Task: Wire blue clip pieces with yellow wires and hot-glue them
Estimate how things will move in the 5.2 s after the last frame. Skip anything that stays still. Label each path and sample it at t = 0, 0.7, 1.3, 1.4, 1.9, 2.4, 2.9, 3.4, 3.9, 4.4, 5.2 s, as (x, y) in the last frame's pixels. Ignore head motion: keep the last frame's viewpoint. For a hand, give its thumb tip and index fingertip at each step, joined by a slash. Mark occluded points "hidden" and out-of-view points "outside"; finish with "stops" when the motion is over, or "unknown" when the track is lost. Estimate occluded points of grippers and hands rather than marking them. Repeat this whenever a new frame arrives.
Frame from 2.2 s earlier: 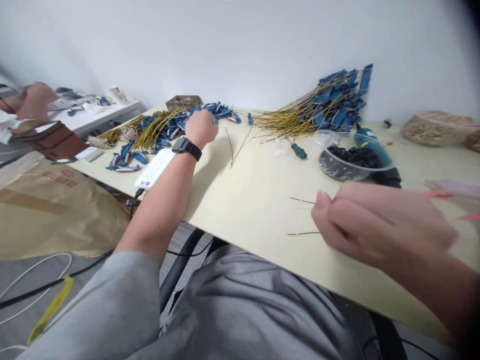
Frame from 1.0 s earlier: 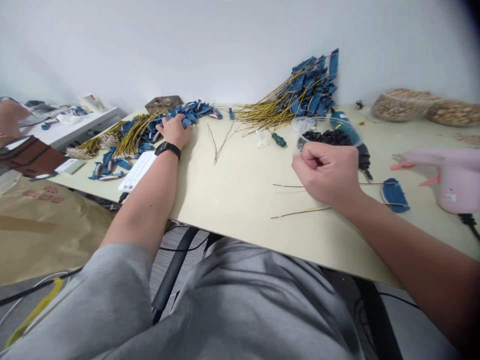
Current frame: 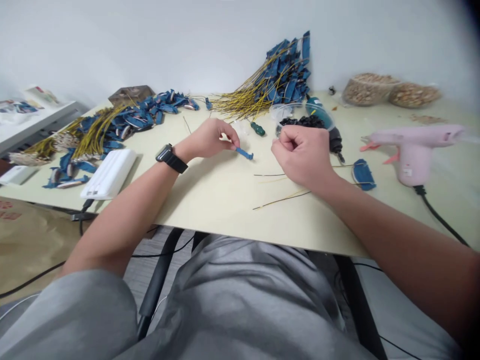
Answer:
thin yellow wire: (204, 131) (204, 131) (204, 131) (204, 131) (204, 131) (204, 131) (204, 131) (204, 144) (200, 142) (195, 145) (185, 149)
thin yellow wire: (187, 124) (187, 124) (187, 124) (187, 124) (187, 124) (187, 124) (187, 124) (201, 138) (198, 133) (194, 139) (186, 149)
left hand: (236, 147)/(237, 147) (245, 148)/(223, 150) (252, 149)/(239, 155) (253, 157)/(238, 159) (244, 158)/(249, 152) (233, 135)/(237, 135) (198, 152)/(197, 146) (206, 151)/(206, 150) (205, 153)/(205, 152) (208, 137)/(209, 139) (213, 140)/(213, 143)
right hand: (278, 148)/(296, 153) (265, 156)/(261, 156) (267, 154)/(263, 152) (268, 155)/(263, 152) (270, 155)/(265, 151) (269, 156)/(263, 152) (269, 157)/(263, 152) (269, 159)/(262, 153) (269, 156)/(262, 153) (268, 156)/(261, 153) (267, 159)/(260, 156)

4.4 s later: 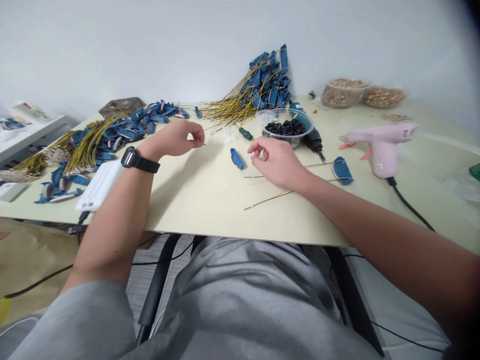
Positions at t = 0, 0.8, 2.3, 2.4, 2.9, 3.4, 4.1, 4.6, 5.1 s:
thin yellow wire: (187, 152) (177, 157) (177, 161) (176, 163) (176, 164) (176, 165) (176, 165) (180, 172) (178, 173)
thin yellow wire: (184, 148) (177, 157) (177, 162) (176, 164) (176, 167) (176, 167) (176, 168) (180, 173) (178, 174)
left hand: (199, 144)/(200, 145) (203, 147)/(204, 149) (207, 147)/(202, 151) (207, 147)/(203, 151) (209, 149)/(202, 154) (207, 152)/(205, 153) (207, 150)/(210, 143) (209, 156)/(212, 148) (208, 156)/(211, 148)
right hand: (256, 159)/(249, 157) (255, 162)/(249, 160) (253, 165)/(247, 163) (253, 165)/(247, 163) (253, 165)/(246, 164) stops

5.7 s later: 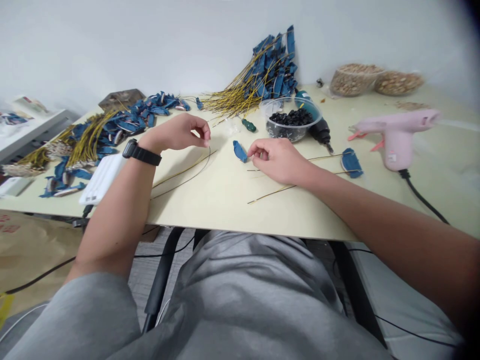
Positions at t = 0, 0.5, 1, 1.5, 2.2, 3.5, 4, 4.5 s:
thin yellow wire: (187, 180) (188, 169) (172, 170) (184, 171) (191, 166) (202, 166) (196, 165) (196, 164)
thin yellow wire: (184, 171) (184, 171) (184, 171) (184, 171) (200, 181) (202, 167) (196, 166) (196, 169)
left hand: (208, 147)/(205, 142) (203, 121)/(190, 112) (214, 144)/(214, 127) (236, 168)/(233, 151) (230, 148)/(225, 145) (240, 156)/(235, 159) (233, 159)/(229, 157) (239, 144)/(231, 151)
right hand: (257, 161)/(248, 160) (256, 161)/(248, 160) (256, 157)/(250, 155) (239, 156)/(241, 160) (240, 158)/(244, 161) (242, 148)/(243, 154) (243, 149)/(248, 156) (237, 142)/(242, 145)

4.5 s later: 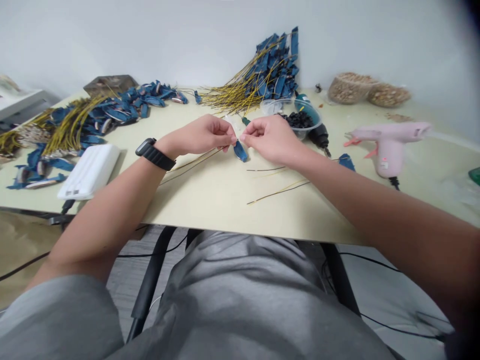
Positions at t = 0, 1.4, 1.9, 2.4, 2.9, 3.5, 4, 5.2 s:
left hand: (240, 143)/(231, 149) (232, 146)/(231, 151) (229, 138)/(233, 143) (234, 142)/(235, 145) (245, 165)/(233, 148) (240, 167)/(237, 149) stops

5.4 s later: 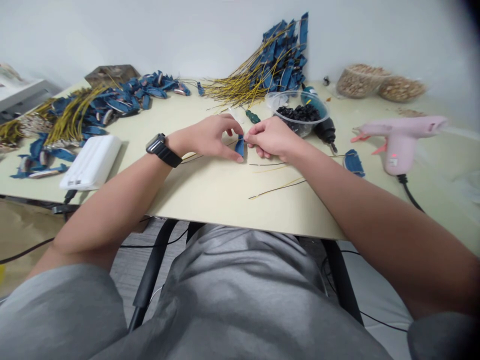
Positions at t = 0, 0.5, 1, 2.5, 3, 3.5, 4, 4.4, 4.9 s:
blue clip piece: (240, 147) (241, 136) (243, 131) (243, 130) (243, 128) (243, 126) (243, 122) (246, 120) (251, 115)
thin yellow wire: (191, 156) (192, 158) (192, 155) (194, 154) (201, 153) (190, 165) (193, 163) (195, 161) (199, 159)
left hand: (243, 162)/(244, 141) (245, 152)/(242, 131) (245, 137)/(240, 124) (240, 125)/(234, 139) (239, 125)/(234, 133) (239, 122)/(237, 129) (240, 119)/(237, 126) (241, 116)/(238, 124) (249, 116)/(239, 127)
right hand: (242, 140)/(249, 144) (243, 128)/(248, 129) (243, 134)/(246, 122) (245, 133)/(242, 124) (247, 133)/(239, 122) (247, 132)/(240, 121) (249, 128)/(241, 115) (252, 123)/(242, 112) (255, 116)/(242, 109)

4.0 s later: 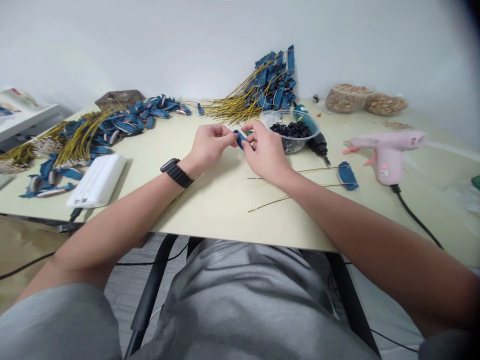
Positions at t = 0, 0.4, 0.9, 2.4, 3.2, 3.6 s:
blue clip piece: (240, 139) (243, 137) (247, 133) (246, 134) (246, 135) (245, 130)
thin yellow wire: (194, 178) (196, 177) (199, 175) (205, 174) (202, 179) (211, 174)
thin yellow wire: (192, 182) (194, 181) (197, 179) (204, 176) (200, 181) (209, 177)
left hand: (237, 136)/(234, 143) (238, 134)/(235, 142) (245, 134)/(236, 145) (241, 133)/(246, 137) (240, 133)/(246, 134) (241, 127)/(238, 142)
right hand: (246, 144)/(238, 133) (249, 139)/(238, 130) (251, 134)/(239, 128) (250, 137)/(236, 130) (249, 135)/(234, 130) (251, 134)/(238, 126)

